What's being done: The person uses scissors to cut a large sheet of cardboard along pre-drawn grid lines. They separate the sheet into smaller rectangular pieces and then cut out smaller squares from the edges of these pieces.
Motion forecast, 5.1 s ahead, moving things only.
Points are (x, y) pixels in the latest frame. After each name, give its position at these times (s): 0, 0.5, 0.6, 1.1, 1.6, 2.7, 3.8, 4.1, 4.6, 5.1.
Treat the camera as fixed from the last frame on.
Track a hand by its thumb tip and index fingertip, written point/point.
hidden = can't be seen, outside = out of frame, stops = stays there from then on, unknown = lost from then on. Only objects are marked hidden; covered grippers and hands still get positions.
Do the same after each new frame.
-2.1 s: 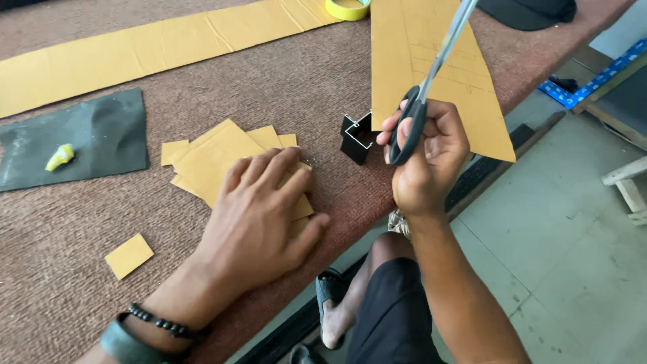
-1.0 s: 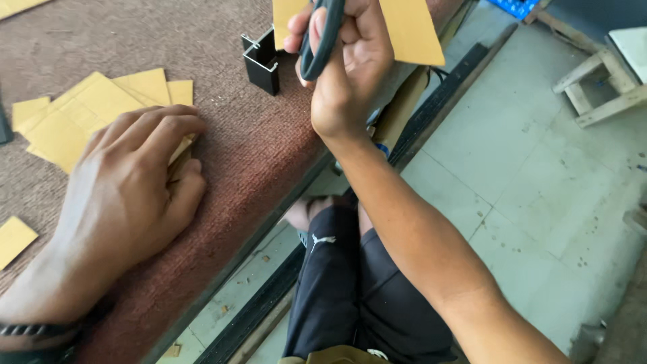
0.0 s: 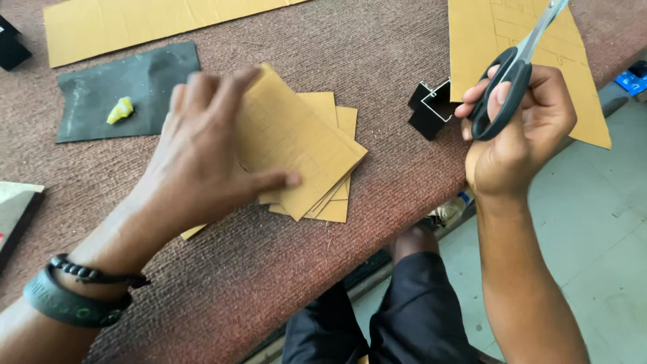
black-handled scissors: (520, 63) (501, 160) (472, 230) (418, 242) (416, 244) (418, 244) (412, 252) (408, 250) stops
pencil-marked cardboard card: (288, 142) (274, 78) (280, 74) (368, 154) (363, 144) (361, 147) (358, 164) (355, 165) (363, 174) (360, 178)
left hand: (299, 193)/(254, 71) (229, 119)/(225, 94) (236, 126)/(231, 93) (336, 204)/(344, 174) (344, 207)/(340, 217) (348, 215)/(346, 205) (322, 193)/(341, 194) (322, 192)/(340, 188) (332, 201)/(348, 209) (331, 201)/(350, 214)
right hand: (502, 87)/(499, 89) (507, 168)/(472, 174) (470, 229)/(438, 273) (440, 309)/(410, 254) (435, 296)/(404, 261) (435, 300)/(409, 270) (430, 313)/(411, 284) (422, 308)/(413, 289) (431, 312)/(406, 283) (422, 312)/(410, 290)

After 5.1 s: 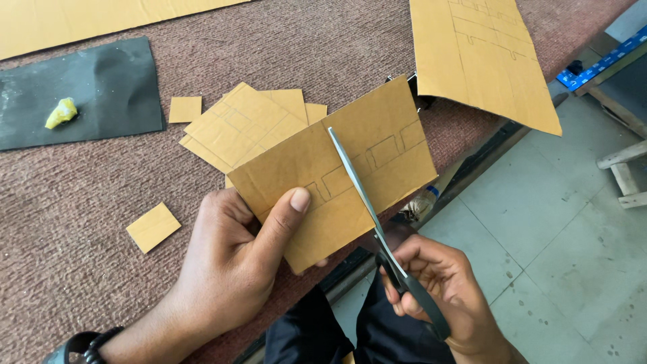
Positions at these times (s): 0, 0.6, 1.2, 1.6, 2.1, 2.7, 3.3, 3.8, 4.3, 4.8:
black-handled scissors: (384, 243) (386, 245) (385, 242) (391, 232) (414, 254) (373, 269) (369, 256) (364, 256) (361, 253) (358, 251)
pencil-marked cardboard card: (334, 174) (337, 185) (338, 186) (310, 202) (316, 171) (324, 173) (326, 165) (324, 164) stops
left hand: (304, 200)/(325, 212) (317, 210)/(335, 228) (318, 209)/(330, 238) (315, 206)/(340, 201) (313, 209)/(307, 226) (309, 201)/(319, 226) (321, 214)/(326, 217) (318, 213)/(326, 217) (319, 215)/(325, 222) (319, 212)/(320, 227)
right hand: (403, 306)/(390, 286) (395, 305)/(386, 282) (394, 301)/(380, 279) (394, 289)/(390, 274) (431, 308)/(415, 278) (395, 320)/(376, 298) (388, 308)/(368, 281) (383, 307)/(359, 279) (381, 306)/(358, 279) (375, 304)/(361, 281)

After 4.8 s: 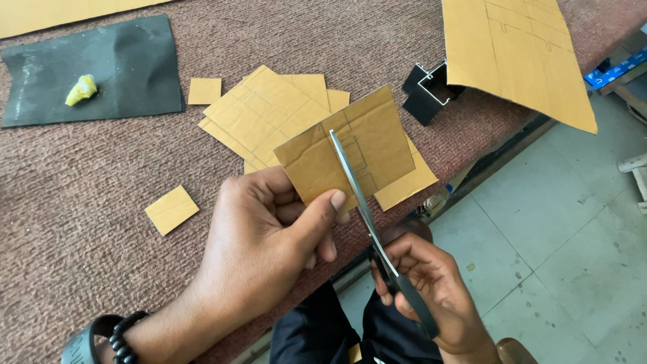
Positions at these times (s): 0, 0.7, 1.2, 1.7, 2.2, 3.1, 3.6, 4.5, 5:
black-handled scissors: (378, 245) (380, 246) (383, 246) (379, 242) (382, 240) (389, 268) (401, 261) (416, 272) (393, 245)
pencil-marked cardboard card: (346, 157) (355, 168) (366, 180) (366, 178) (371, 186) (295, 127) (293, 156) (332, 185) (335, 194)
left hand: (341, 202)/(342, 219) (340, 194)/(330, 254) (349, 204)/(343, 256) (353, 203)/(348, 253) (358, 209)/(349, 257) (303, 167)/(278, 165) (303, 167)/(311, 162) (338, 194)/(337, 204) (345, 204)/(339, 223)
right hand: (396, 301)/(378, 276) (398, 304)/(378, 278) (402, 303)/(373, 275) (396, 301)/(371, 274) (395, 299)/(371, 269) (403, 318)/(392, 283) (410, 307)/(414, 278) (448, 322)/(404, 283) (425, 299)/(386, 264)

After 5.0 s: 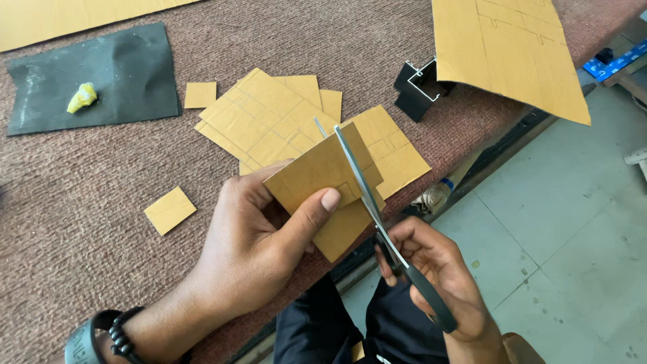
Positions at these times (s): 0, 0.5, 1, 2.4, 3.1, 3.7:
black-handled scissors: (387, 239) (386, 235) (380, 232) (378, 238) stops
right hand: (416, 290)/(382, 259) (414, 284)/(378, 259) (401, 287)/(381, 260) (409, 300)/(377, 267) (394, 291)/(378, 267) (394, 289)/(379, 270)

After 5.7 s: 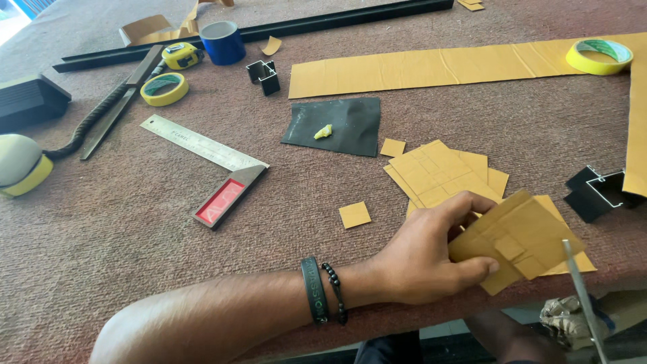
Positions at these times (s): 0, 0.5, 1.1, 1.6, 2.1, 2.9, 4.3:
black-handled scissors: hidden hidden (525, 346) (509, 321) (517, 310) stops
pencil-marked cardboard card: (518, 241) (489, 213) (490, 212) (490, 214) (490, 219) (497, 223) (498, 221)
left hand: (488, 274)/(496, 221) (489, 220)/(488, 217) (491, 231)/(478, 263) (494, 237)/(492, 242) (496, 241)/(492, 247) (501, 242)/(488, 267) (504, 241)/(488, 272)

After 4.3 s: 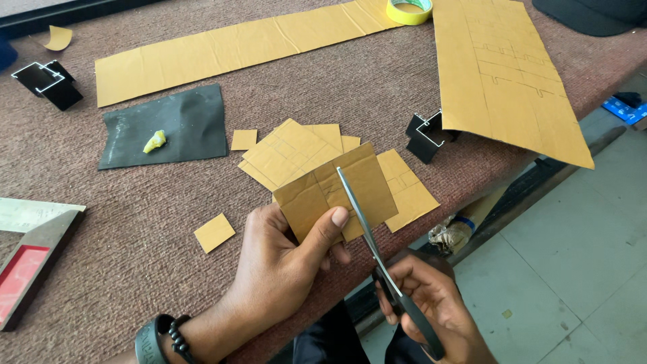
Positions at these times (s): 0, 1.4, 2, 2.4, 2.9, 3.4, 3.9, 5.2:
black-handled scissors: (384, 269) (382, 268) (382, 280) (404, 223) (439, 134) (468, 205) (453, 226) (399, 258)
pencil-marked cardboard card: (337, 195) (341, 206) (303, 174) (289, 166) (290, 165) (310, 185) (327, 205) (353, 196)
tiny cardboard square cutout: hidden hidden hidden hidden (328, 106) (321, 82) stops
left hand: (345, 215)/(343, 249) (351, 223)/(344, 272) (313, 193)/(319, 239) (298, 182)/(304, 206) (291, 177)/(294, 194) (317, 203)/(309, 207) (334, 221)/(339, 213) (346, 220)/(350, 245)
right hand: (408, 313)/(381, 295) (403, 319)/(376, 294) (399, 326)/(389, 301) unknown

